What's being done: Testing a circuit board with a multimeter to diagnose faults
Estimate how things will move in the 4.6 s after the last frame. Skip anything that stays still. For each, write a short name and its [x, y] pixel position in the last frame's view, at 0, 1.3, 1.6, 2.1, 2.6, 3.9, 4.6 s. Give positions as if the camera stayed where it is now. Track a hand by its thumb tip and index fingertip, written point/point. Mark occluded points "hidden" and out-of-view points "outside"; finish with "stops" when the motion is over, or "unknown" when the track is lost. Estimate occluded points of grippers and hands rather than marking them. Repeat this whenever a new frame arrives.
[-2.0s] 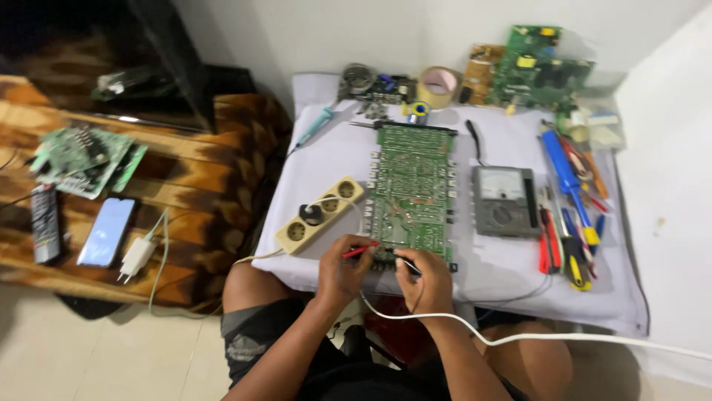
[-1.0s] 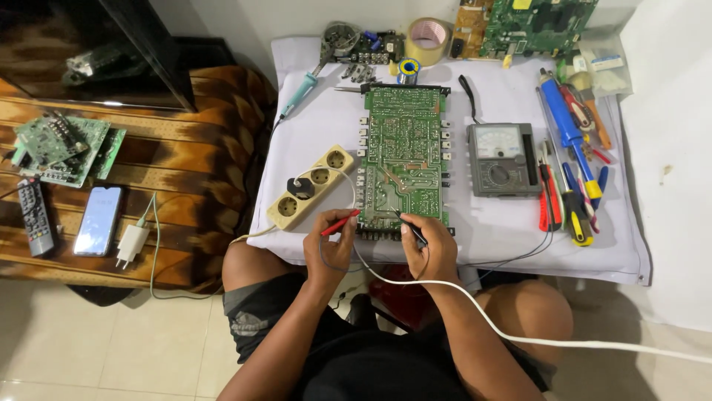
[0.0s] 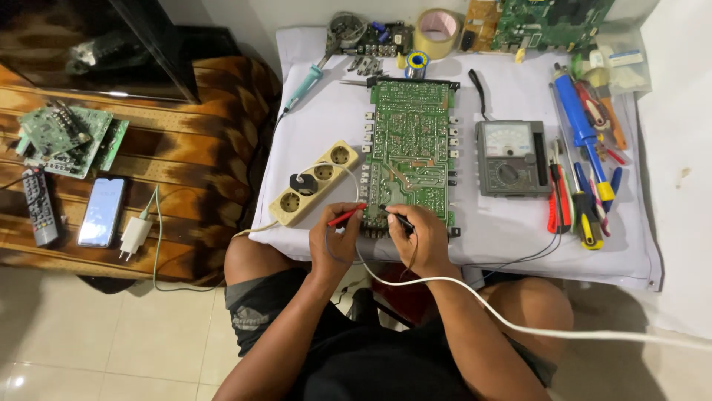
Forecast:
red multimeter probe: [343, 217] [345, 209] [346, 208] [345, 207] [348, 200] [359, 226] [380, 223]
black multimeter probe: [402, 221] [399, 219] [398, 219] [399, 218] [399, 216] [469, 222] [451, 230]
left hand: [364, 210]/[357, 208] [363, 203]/[356, 203] [366, 202]/[358, 201] [364, 200]/[357, 200] [367, 198]/[361, 194] [374, 220]/[369, 215] [392, 221]/[390, 218]
right hand: [389, 215]/[387, 211] [389, 215]/[387, 207] [390, 215]/[386, 207] [390, 215]/[386, 207] [390, 212]/[387, 202] [453, 216]/[455, 213] [437, 223]/[436, 219]

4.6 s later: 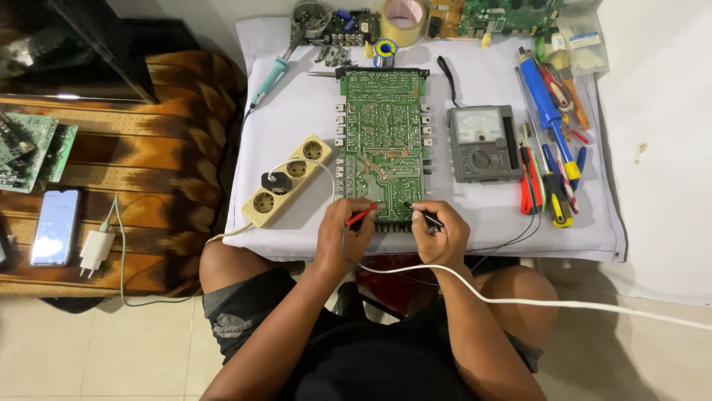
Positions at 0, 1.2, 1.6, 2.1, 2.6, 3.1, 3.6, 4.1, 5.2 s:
red multimeter probe: [358, 216] [361, 216] [360, 216] [361, 216] [362, 216] [361, 217] [358, 219] [357, 219] [394, 190]
black multimeter probe: [429, 217] [426, 216] [427, 215] [427, 215] [417, 216] [419, 219] [416, 216] [419, 220] [451, 212]
left hand: [371, 213]/[368, 210] [373, 212]/[370, 211] [373, 212]/[369, 211] [373, 213]/[370, 211] [373, 213]/[371, 212] [375, 213]/[373, 210] [373, 215]/[369, 210] [373, 215]/[369, 211] [408, 189]/[408, 183]
right hand: [416, 212]/[414, 208] [414, 209]/[411, 205] [415, 207]/[412, 203] [412, 207]/[410, 202] [404, 211]/[402, 203] [405, 211]/[401, 204] [403, 212]/[400, 206] [406, 216]/[402, 212] [436, 203]/[440, 203]

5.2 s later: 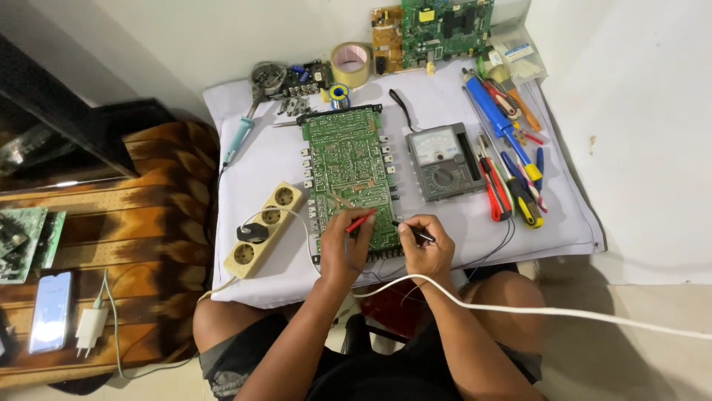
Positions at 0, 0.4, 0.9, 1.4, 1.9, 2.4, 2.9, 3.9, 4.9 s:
left hand: [372, 218]/[370, 212] [370, 226]/[366, 223] stops

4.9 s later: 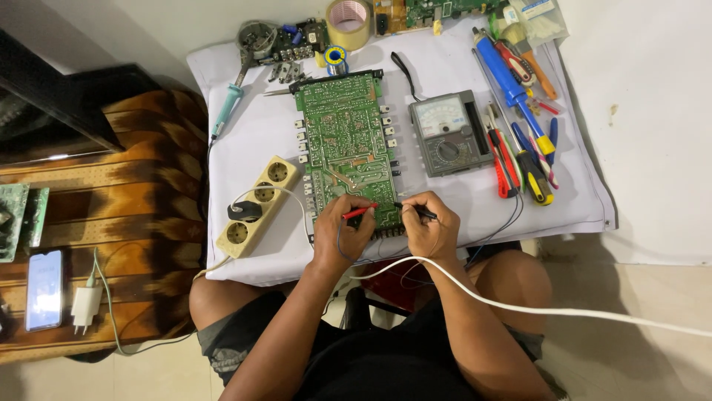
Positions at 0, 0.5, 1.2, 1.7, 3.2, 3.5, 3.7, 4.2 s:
red multimeter probe: [357, 212] [357, 213] [360, 212] [361, 224] [336, 250] [341, 278] [344, 296] [429, 233]
black multimeter probe: [422, 211] [421, 212] [418, 211] [417, 215] hidden [379, 211] [373, 266] [444, 242]
left hand: [371, 210]/[367, 206] [372, 211]/[369, 207] [372, 208]/[373, 205] [373, 217]/[371, 216] [343, 279]/[347, 251] [343, 288]/[343, 266] [357, 299]/[351, 276] [255, 315]/[244, 303]

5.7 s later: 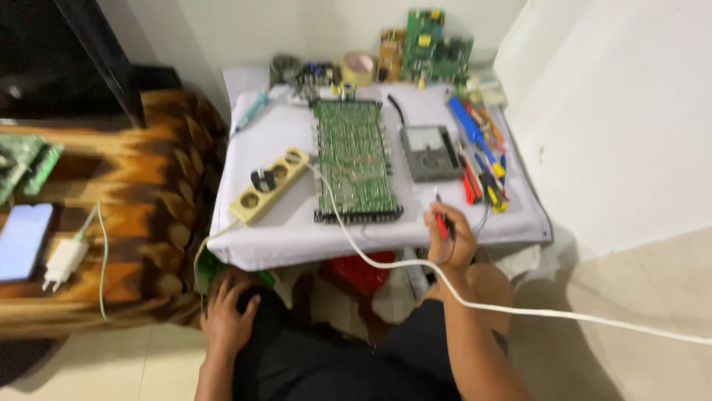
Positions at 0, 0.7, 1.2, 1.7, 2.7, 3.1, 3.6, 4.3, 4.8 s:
red multimeter probe: [442, 225] [432, 197] [423, 181] [417, 184] [413, 195] [400, 203] [297, 212] [313, 208] [312, 210]
black multimeter probe: [449, 225] [440, 197] [429, 179] [424, 180] [420, 195] [414, 203] [420, 196] [399, 206] [378, 204]
right hand: [433, 216]/[438, 207] [424, 188]/[427, 179] [409, 174]/[410, 166] [410, 175]/[409, 167] [412, 187]/[410, 177] [398, 199]/[404, 189] [407, 188]/[410, 182] [387, 203]/[385, 198] [370, 203]/[366, 200]

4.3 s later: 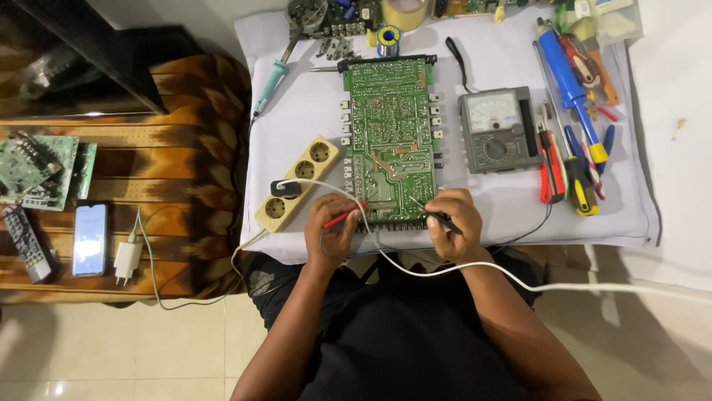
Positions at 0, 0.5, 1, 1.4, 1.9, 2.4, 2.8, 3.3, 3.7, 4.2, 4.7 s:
black multimeter probe: [444, 222] [416, 222] [393, 215] [398, 216] [404, 218] stops
right hand: [429, 218]/[427, 208] [407, 221]/[402, 215] [393, 220]/[390, 214] [395, 220]/[392, 212] [399, 219]/[395, 211] [396, 215]/[395, 209] [390, 214]/[386, 208] stops

